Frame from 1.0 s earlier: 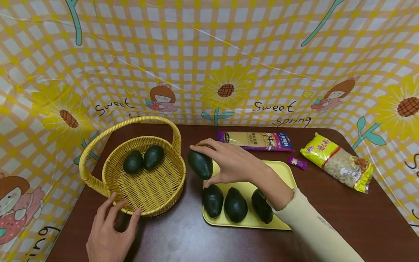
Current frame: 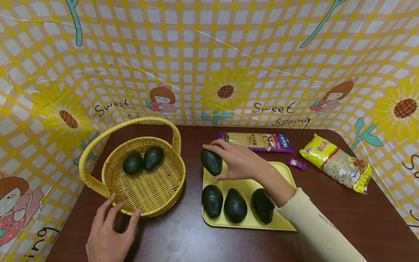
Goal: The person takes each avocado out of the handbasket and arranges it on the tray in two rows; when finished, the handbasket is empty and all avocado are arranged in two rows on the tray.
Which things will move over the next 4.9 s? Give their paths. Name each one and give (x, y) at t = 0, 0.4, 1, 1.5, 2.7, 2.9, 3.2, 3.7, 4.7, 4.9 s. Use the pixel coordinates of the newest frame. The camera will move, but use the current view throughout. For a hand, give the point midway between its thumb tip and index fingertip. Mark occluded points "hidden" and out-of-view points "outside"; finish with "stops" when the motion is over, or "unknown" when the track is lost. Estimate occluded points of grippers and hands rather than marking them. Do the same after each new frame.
right hand: (220, 164) (220, 166) (219, 167) (221, 168) (221, 168) (222, 167) (220, 165) (214, 164) (195, 166) (191, 166)

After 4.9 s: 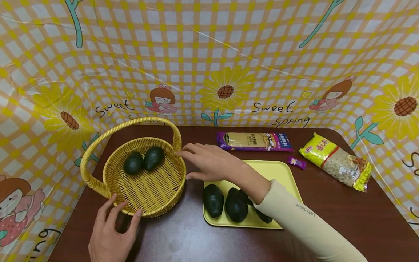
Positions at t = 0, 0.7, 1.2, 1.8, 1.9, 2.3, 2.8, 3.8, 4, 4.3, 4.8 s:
right hand: (192, 166) (181, 167) (175, 165) (170, 164) (169, 164) (165, 163) (163, 159) (163, 163) stops

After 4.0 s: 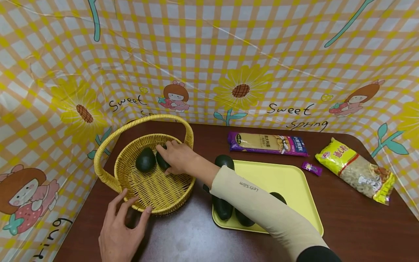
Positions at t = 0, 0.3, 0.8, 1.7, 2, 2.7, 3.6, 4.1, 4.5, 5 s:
dark green avocado: (164, 158) (164, 159) (165, 161) (166, 164) (166, 163) (171, 162) (183, 164) (192, 165) (201, 165) (211, 165)
right hand: (174, 161) (174, 161) (174, 163) (175, 165) (175, 165) (180, 165) (190, 167) (200, 167) (209, 167) (218, 167)

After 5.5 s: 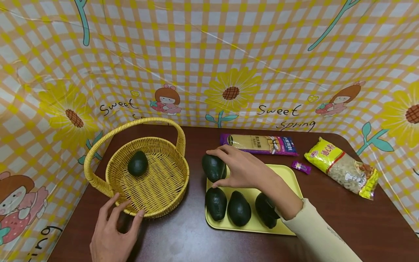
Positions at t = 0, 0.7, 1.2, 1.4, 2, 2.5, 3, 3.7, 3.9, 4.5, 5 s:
dark green avocado: (213, 167) (225, 172) (233, 172) (236, 173) (238, 172) (238, 173) (236, 174) stops
right hand: (220, 169) (233, 171) (239, 170) (242, 171) (245, 170) (245, 171) (243, 173) (244, 172) (244, 172) (241, 168) (234, 168)

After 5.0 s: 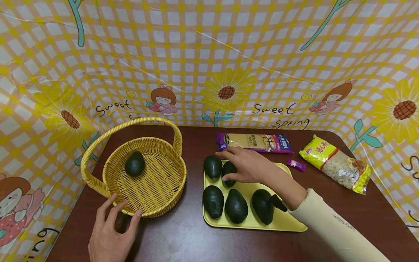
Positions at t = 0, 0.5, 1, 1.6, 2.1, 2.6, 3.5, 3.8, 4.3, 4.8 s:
right hand: (230, 166) (218, 167) (207, 170) (192, 172) (182, 171) (175, 170) (167, 171) (163, 170) (155, 170) (152, 167)

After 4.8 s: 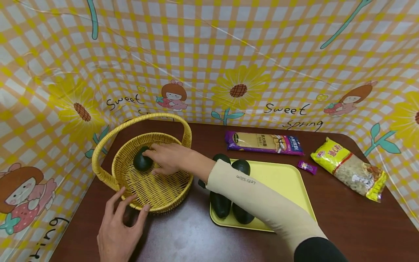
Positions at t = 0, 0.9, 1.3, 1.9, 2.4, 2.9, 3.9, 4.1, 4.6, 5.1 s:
dark green avocado: (143, 159) (145, 161) (146, 166) (150, 169) (154, 170) (157, 170) (166, 171) (168, 171) (180, 172) (192, 173)
right hand: (160, 163) (156, 161) (156, 166) (159, 170) (163, 171) (167, 172) (173, 172) (176, 173) (187, 173) (199, 174)

